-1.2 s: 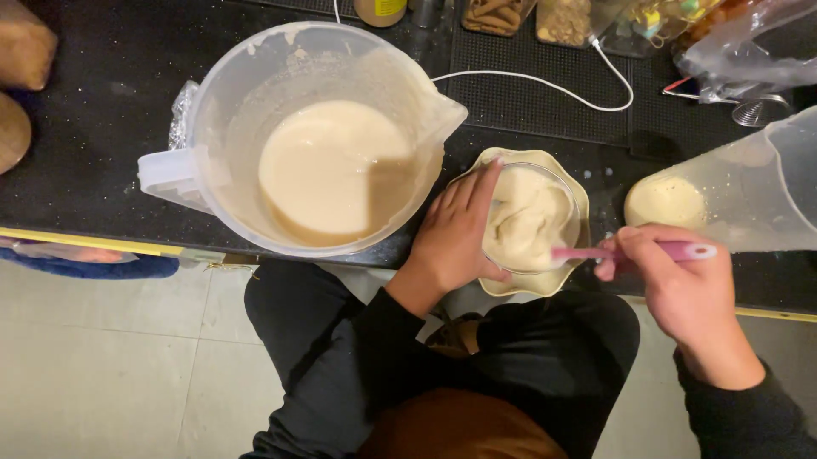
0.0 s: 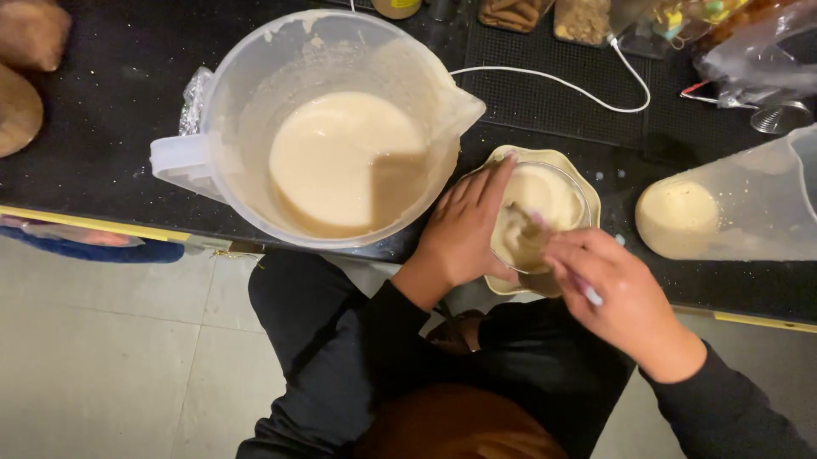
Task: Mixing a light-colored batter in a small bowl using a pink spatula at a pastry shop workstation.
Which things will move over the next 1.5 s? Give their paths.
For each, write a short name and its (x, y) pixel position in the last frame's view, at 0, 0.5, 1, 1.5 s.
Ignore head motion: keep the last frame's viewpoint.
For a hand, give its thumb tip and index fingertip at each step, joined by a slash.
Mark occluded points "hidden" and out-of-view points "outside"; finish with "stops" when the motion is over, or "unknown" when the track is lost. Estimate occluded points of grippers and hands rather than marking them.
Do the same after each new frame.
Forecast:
pink spatula: (562, 259) (550, 295) (589, 274) (621, 243)
left hand: (513, 285)/(509, 158) (502, 256)/(512, 158) (517, 286)/(510, 163) (517, 288)/(512, 162)
right hand: (555, 268)/(542, 251) (540, 314)/(522, 299) (584, 291)/(569, 286) (608, 261)/(600, 249)

